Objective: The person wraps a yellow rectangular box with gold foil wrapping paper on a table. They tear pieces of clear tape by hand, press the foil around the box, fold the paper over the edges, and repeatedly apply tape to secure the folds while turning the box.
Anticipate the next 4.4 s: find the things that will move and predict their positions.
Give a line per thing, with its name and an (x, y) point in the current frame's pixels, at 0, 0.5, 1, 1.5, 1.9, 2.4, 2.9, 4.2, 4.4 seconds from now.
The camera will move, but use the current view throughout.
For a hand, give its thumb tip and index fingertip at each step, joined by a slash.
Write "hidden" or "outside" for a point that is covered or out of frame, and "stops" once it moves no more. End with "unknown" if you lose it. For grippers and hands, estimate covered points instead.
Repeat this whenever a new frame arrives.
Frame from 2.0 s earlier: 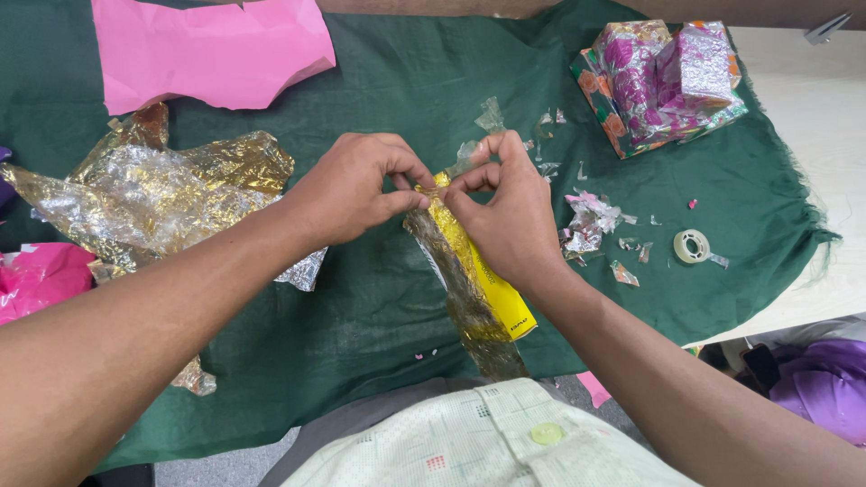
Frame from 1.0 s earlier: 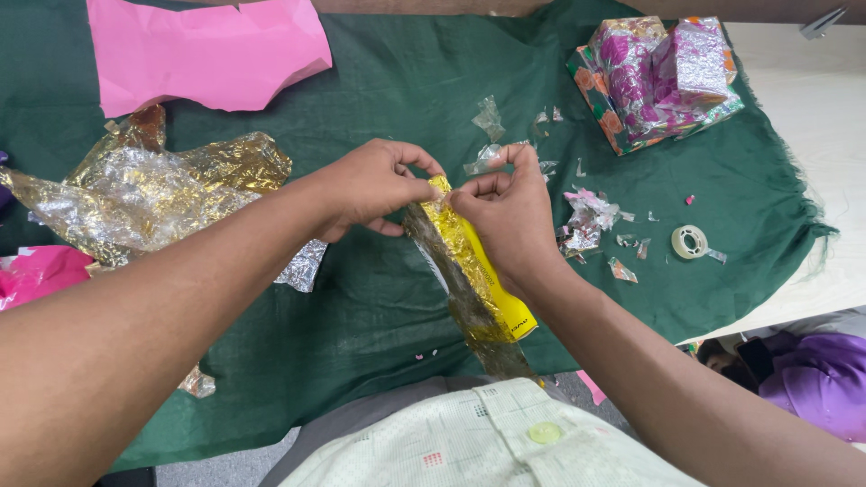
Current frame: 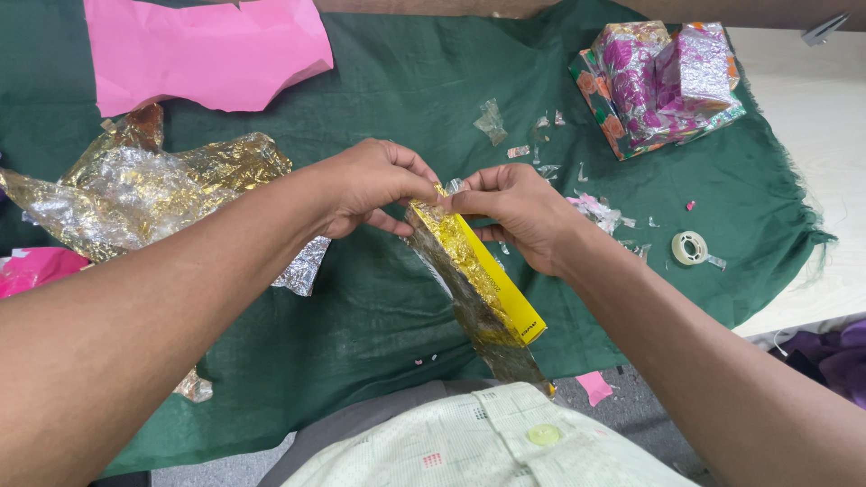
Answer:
yellow rectangular box: (486, 271) (485, 273) (478, 277) (479, 283) (480, 282) (486, 270) (485, 272) (470, 180) (472, 202)
gold foil wrapping sheet: (464, 284) (465, 286) (458, 284) (459, 290) (460, 290) (472, 288) (473, 288) (430, 172) (420, 209)
piece of clear tape: (453, 187) (455, 190) (452, 198) (449, 214) hidden hidden hidden hidden hidden
left hand: (442, 199)/(437, 193) (439, 189)/(443, 194) (440, 216)/(445, 196) (439, 223)/(449, 179) (443, 223)/(445, 185) (446, 215)/(454, 198) (436, 215)/(441, 208) (454, 185)/(421, 118) (432, 172)/(415, 121)
right hand: (447, 205)/(454, 206) (442, 213)/(454, 207) (455, 198)/(454, 208) (457, 215)/(460, 220) (469, 226)/(446, 216) (464, 214)/(452, 213) (457, 245)/(465, 235) (464, 229)/(466, 169) (485, 185)/(504, 132)

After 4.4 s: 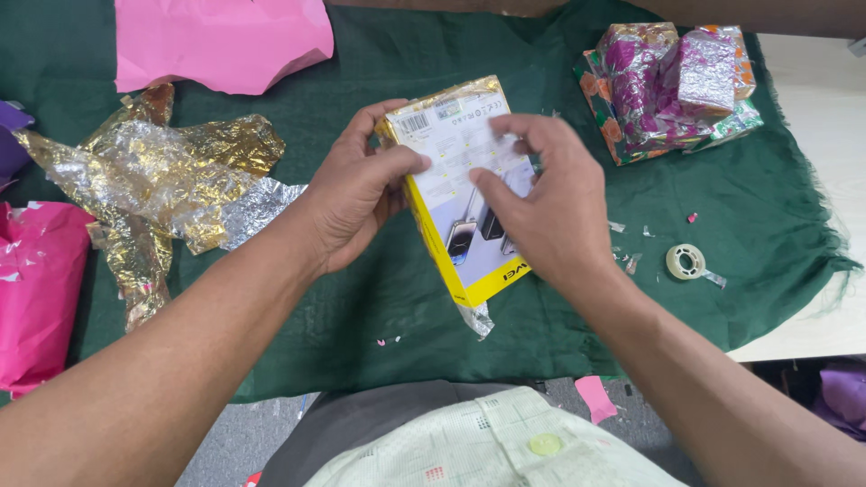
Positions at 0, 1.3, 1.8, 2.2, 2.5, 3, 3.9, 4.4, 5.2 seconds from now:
yellow rectangular box: (463, 192) (473, 159) (382, 143) (422, 170) (419, 171) (417, 152) (405, 178) (410, 173) (410, 173)
gold foil wrapping sheet: (410, 196) (439, 266) (372, 112) (414, 161) (407, 167) (407, 159) (401, 166) (395, 184) (406, 126)
piece of clear tape: (442, 274) (442, 274) (442, 274) (442, 274) (442, 274) (442, 274) (442, 274) (440, 270) (456, 205)
left hand: (422, 158)/(410, 106) (460, 221)/(424, 148) (376, 203)/(338, 160) (426, 253)/(397, 197) (428, 257)/(399, 201) (429, 234)/(393, 183) (408, 203)/(368, 174) (379, 175)/(393, 186) (451, 182)/(435, 166)
right hand: (477, 175)/(498, 121) (516, 150)/(486, 155) (508, 186)/(501, 175) (424, 194)/(434, 172) (424, 190)/(429, 167) (436, 172)/(429, 156) (485, 190)/(477, 181) (449, 263)/(446, 247) (496, 181)/(481, 186)

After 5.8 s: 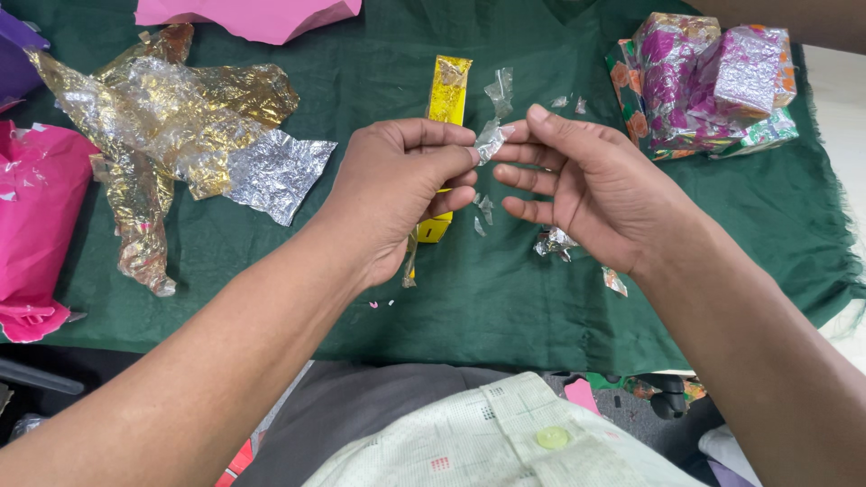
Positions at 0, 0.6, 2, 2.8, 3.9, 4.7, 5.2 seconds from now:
piece of clear tape: (489, 141) (511, 129) (507, 105) (508, 115) (531, 89) (527, 93) (513, 92)
left hand: (473, 154)/(477, 143) (486, 163)/(510, 88) (495, 93)/(487, 134) (496, 107)/(490, 125) (512, 102)/(506, 112) (506, 94)/(502, 117) (487, 86)/(485, 111)
right hand: (541, 117)/(513, 141) (542, 121)/(525, 132) (520, 126)/(522, 112) (549, 97)/(517, 121) (541, 86)/(534, 111) (536, 95)/(526, 114) (541, 96)/(528, 110)

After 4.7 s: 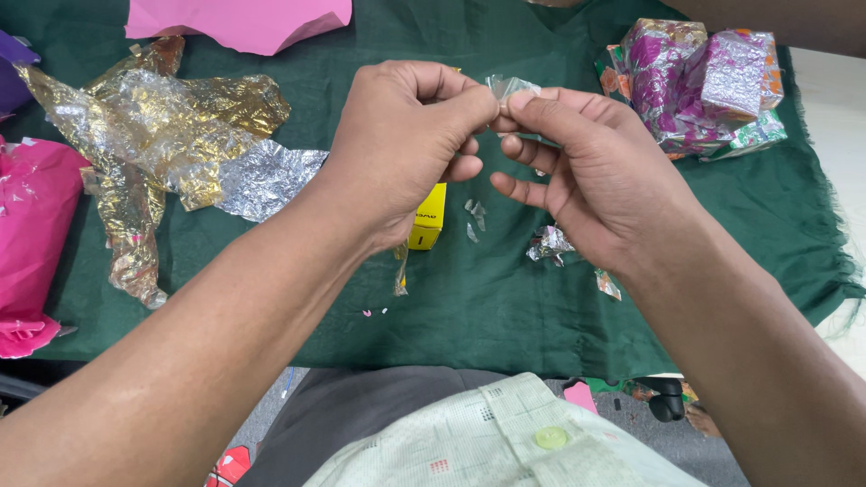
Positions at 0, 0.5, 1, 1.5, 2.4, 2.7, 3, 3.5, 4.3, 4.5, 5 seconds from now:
yellow rectangular box: (430, 210) (430, 210) (430, 210) (430, 210) (430, 210) (430, 210) (430, 210) (430, 210) (430, 210) (430, 210) (429, 153)
gold foil wrapping sheet: (402, 266) (402, 266) (402, 266) (402, 266) (402, 266) (402, 266) (402, 266) (402, 266) (402, 266) (402, 266) (426, 170)
piece of clear tape: (509, 92) (501, 94) (499, 110) (482, 112) (510, 128) (504, 127) (511, 115) (501, 122) (478, 153) (491, 156) (499, 152)
left hand: (493, 99)/(490, 121) (475, 92)/(473, 116) (472, 94)/(475, 112) (463, 113)/(462, 129) (502, 127)/(505, 136) (488, 125)/(494, 134) (486, 115)/(500, 127) (487, 129)/(490, 133) (461, 155)/(466, 165) (440, 156)/(443, 155) (447, 191)/(438, 192)
right hand: (522, 100)/(513, 118) (527, 101)/(515, 114) (523, 118)/(484, 119) (497, 162)/(525, 55) (528, 119)/(520, 128) (536, 119)/(528, 128) (539, 114)/(528, 120) (527, 115)/(513, 128) (501, 149)/(500, 154) (510, 153)/(507, 161) (464, 182)/(506, 159)

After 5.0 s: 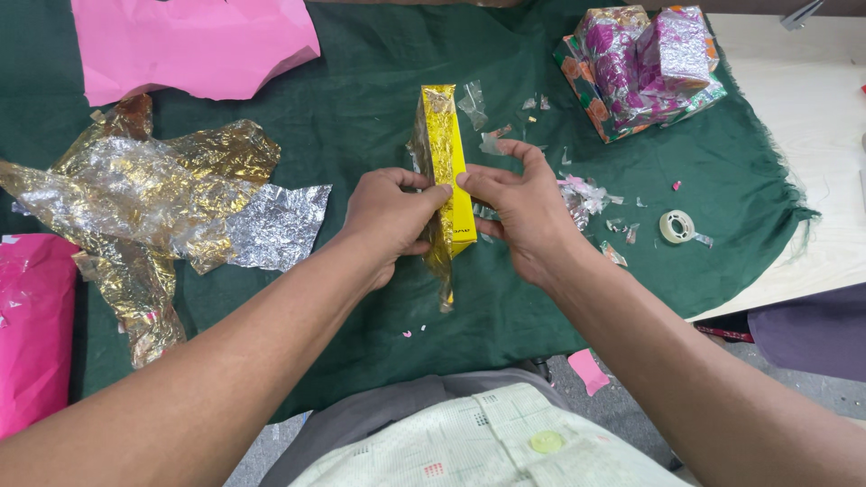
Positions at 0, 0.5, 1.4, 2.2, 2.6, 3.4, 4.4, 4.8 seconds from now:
gold foil wrapping sheet: (434, 179) (438, 182) (428, 163) (428, 158) stops
piece of clear tape: (492, 141) (497, 139) (486, 139) (486, 140) (473, 149) (458, 155) stops
left hand: (447, 190)/(435, 191) (458, 207)/(423, 165) (444, 207)/(445, 174) (455, 244)/(462, 198) (454, 242)/(461, 195) (457, 244)/(462, 203) stops
right hand: (464, 179)/(498, 145) (457, 187)/(502, 144) (460, 185)/(489, 143) (463, 182)/(492, 143) (478, 147)/(477, 148) (453, 152)/(465, 163) (465, 150)/(472, 160) (461, 149)/(466, 161)

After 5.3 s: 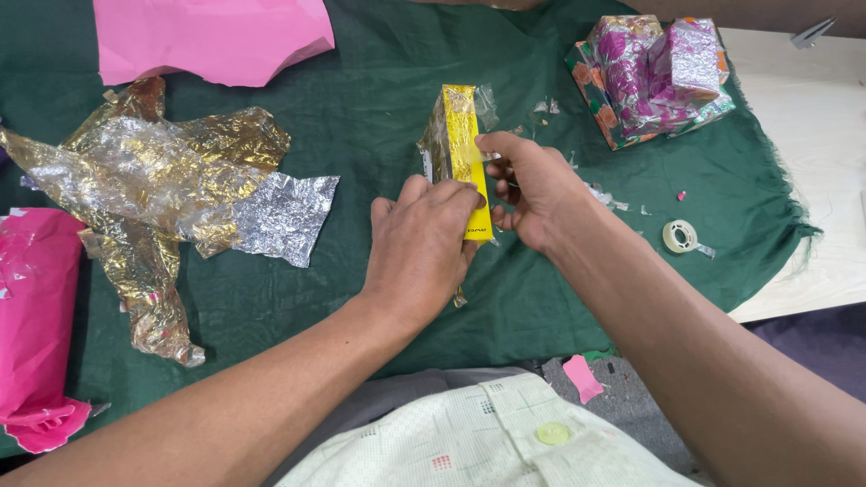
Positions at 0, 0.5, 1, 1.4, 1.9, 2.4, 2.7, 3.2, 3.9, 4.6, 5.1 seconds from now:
gold foil wrapping sheet: (448, 157) (447, 155) (449, 154) (451, 155) (451, 157) (452, 202) (450, 191) (451, 193) (456, 196) stops
left hand: (471, 248)/(477, 205) (476, 248)/(478, 210) (477, 246)/(481, 213) (475, 244)/(479, 212) (484, 252)/(480, 209) (465, 159)/(451, 167) (455, 159)/(447, 164) (455, 163)/(446, 163) (461, 166)/(451, 165) (461, 166)/(450, 166) (464, 158)/(449, 167)
right hand: (481, 140)/(493, 156) (472, 151)/(488, 164) (475, 152)/(477, 159) (480, 151)/(481, 159) (474, 153)/(481, 162) (470, 156)/(475, 166) (478, 156)/(481, 163) (483, 158)/(469, 170) (487, 160)/(461, 174) (498, 159)/(484, 178) (473, 176)/(474, 178)

